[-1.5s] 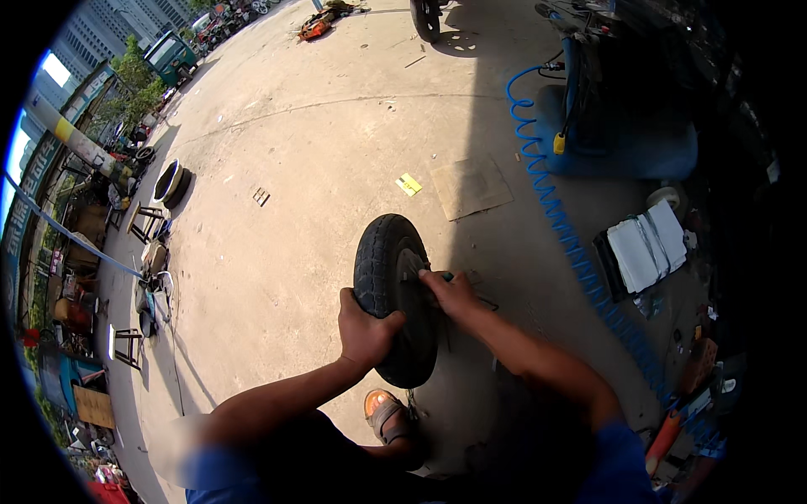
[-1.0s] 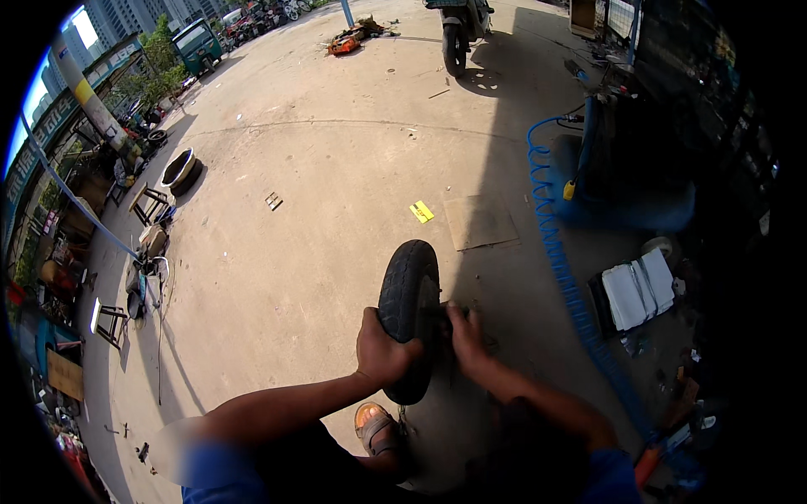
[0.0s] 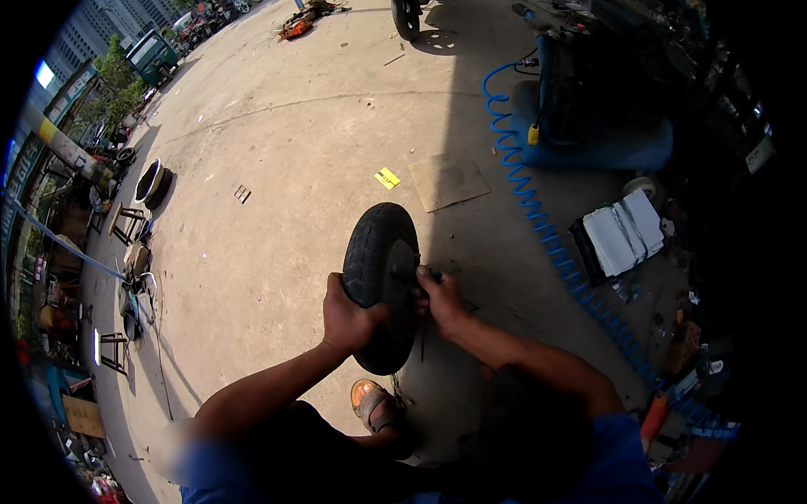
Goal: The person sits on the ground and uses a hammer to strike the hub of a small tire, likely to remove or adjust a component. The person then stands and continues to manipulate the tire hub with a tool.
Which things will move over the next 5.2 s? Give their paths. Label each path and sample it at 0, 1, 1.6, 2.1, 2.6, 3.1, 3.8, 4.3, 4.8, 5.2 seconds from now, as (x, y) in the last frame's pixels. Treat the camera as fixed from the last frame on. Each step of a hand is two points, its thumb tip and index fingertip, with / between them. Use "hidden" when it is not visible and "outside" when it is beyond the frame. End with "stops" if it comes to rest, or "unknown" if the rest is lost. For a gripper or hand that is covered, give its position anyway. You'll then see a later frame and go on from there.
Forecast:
small black tire with metal motor hub: (382, 286) (370, 279) (366, 279) (366, 280) (366, 285) (364, 278) stops
dark-handled screwdriver tool: (427, 275) (422, 256) (417, 254) (414, 255) hidden hidden hidden (423, 256) (422, 256) (428, 260)
left hand: (385, 307)/(354, 284) (361, 318)/(334, 287) (359, 319)/(332, 288) (357, 321)/(332, 291) (361, 334)/(333, 301) (357, 320)/(330, 288) (341, 308)/(323, 277) (338, 307)/(321, 276) (340, 309)/(322, 277) (343, 318)/(322, 284)
right hand: (421, 266)/(421, 284) (418, 264)/(405, 243) (416, 262)/(402, 243) (405, 265)/(403, 246) (402, 265)/(409, 258) (404, 260)/(410, 251) (417, 265)/(424, 247) (416, 262)/(426, 254) (413, 259)/(428, 260) (414, 258)/(428, 268)

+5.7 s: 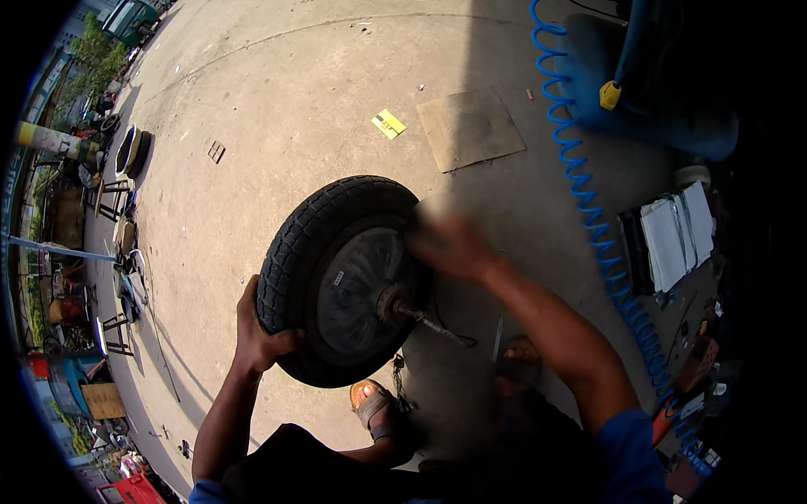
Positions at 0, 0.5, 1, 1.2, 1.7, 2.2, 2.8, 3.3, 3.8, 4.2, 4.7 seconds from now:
small black tire with metal motor hub: (345, 281) (339, 278) (336, 277) (336, 276) (338, 277) (337, 274) (335, 272) (333, 272) (333, 276) (336, 272) (345, 259)
dark-handled screwdriver tool: (435, 259) (432, 268) (430, 270) (428, 269) (432, 268) (429, 266) (416, 305) (421, 304) (426, 303) (420, 300) (485, 287)
left hand: (305, 334)/(286, 277) (293, 323)/(281, 267) (288, 319)/(278, 264) (288, 321)/(278, 266) (291, 320)/(281, 267) (275, 311)/(273, 255) (269, 303)/(272, 252) (272, 304)/(274, 250) (278, 308)/(277, 253) (280, 296)/(279, 249) (295, 233)/(299, 225)
right hand: (416, 243)/(438, 244) (419, 273)/(436, 266) (420, 276)/(433, 265) (420, 276)/(435, 264) (420, 272)/(440, 271) (419, 275)/(436, 268) (410, 313)/(423, 301) (415, 312)/(426, 299) (416, 312)/(428, 303) (418, 310)/(430, 301) (471, 295)/(487, 292)

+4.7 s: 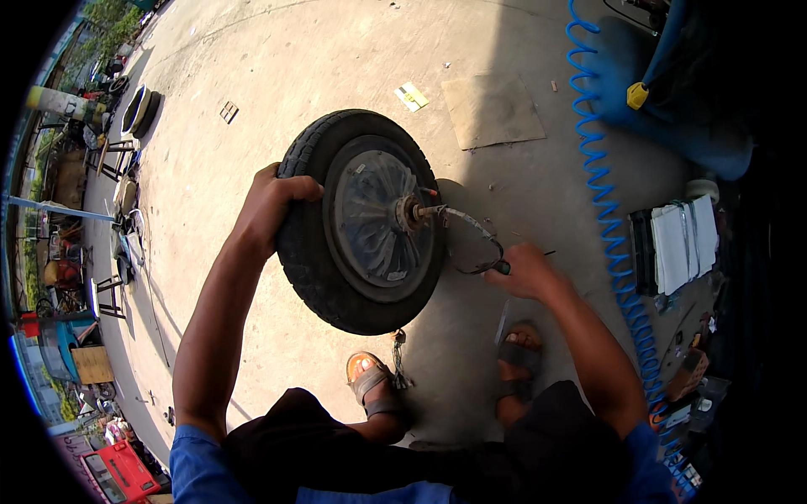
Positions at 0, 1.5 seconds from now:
small black tire with metal motor hub: (362, 222) (382, 213)
dark-handled screwdriver tool: (496, 267) (455, 275)
left hand: (315, 190)/(317, 184) (359, 160)/(347, 162)
right hand: (481, 274)/(496, 272) (435, 279)/(452, 290)

